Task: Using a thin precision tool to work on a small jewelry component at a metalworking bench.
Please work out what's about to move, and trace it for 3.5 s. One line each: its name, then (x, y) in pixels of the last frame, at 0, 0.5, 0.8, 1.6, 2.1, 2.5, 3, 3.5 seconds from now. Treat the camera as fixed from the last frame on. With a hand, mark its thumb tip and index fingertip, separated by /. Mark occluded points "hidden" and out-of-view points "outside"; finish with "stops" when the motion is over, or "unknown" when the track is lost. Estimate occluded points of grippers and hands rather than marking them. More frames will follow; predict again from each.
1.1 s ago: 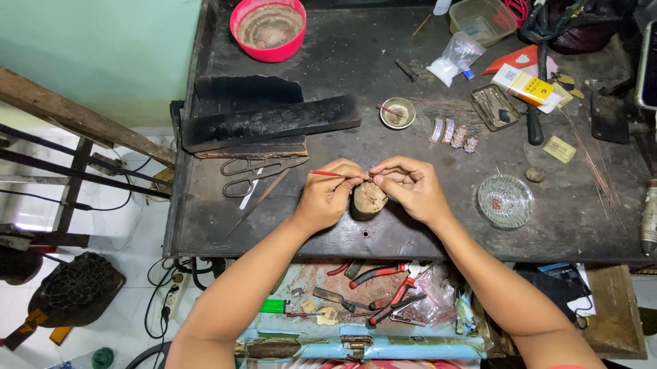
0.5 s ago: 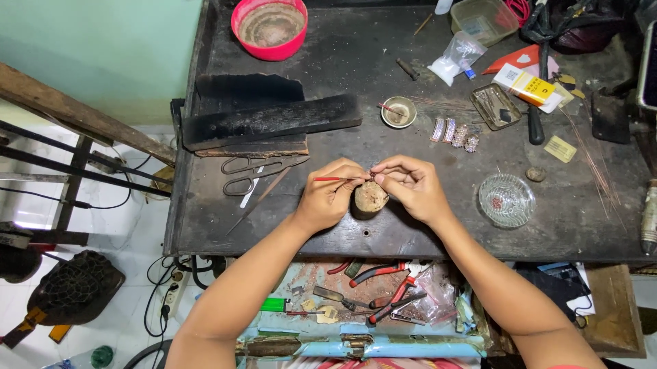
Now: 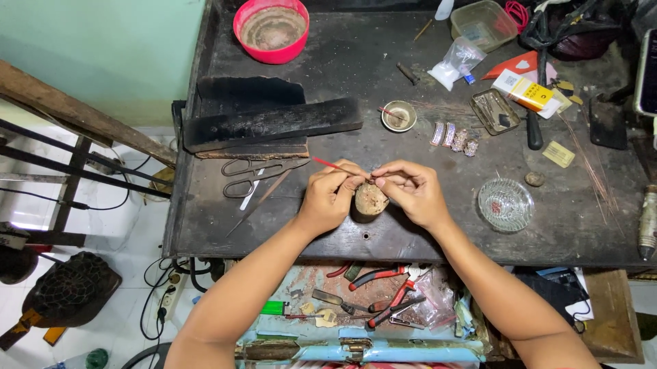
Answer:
thin red-handled needle file: (340, 168) (342, 161) (341, 161) (341, 180) (308, 159) (292, 185) (327, 245) (352, 251)
small copper jewelry piece: (372, 179) (371, 179) (371, 179) (371, 179) (374, 175) (390, 185) (396, 198) (390, 203)
left hand: (362, 172)/(357, 191) (363, 167)/(362, 184) (363, 167)/(356, 190) (362, 174)/(368, 183) (341, 156)/(348, 158) (343, 184)/(348, 180) (359, 224)/(369, 222) (374, 235)/(375, 224)
right hand: (377, 182)/(376, 172) (377, 182)/(377, 172) (376, 181)/(377, 171) (377, 181)/(376, 170) (380, 173)/(382, 154) (393, 190)/(395, 179) (395, 205)/(404, 196) (389, 208)/(400, 200)

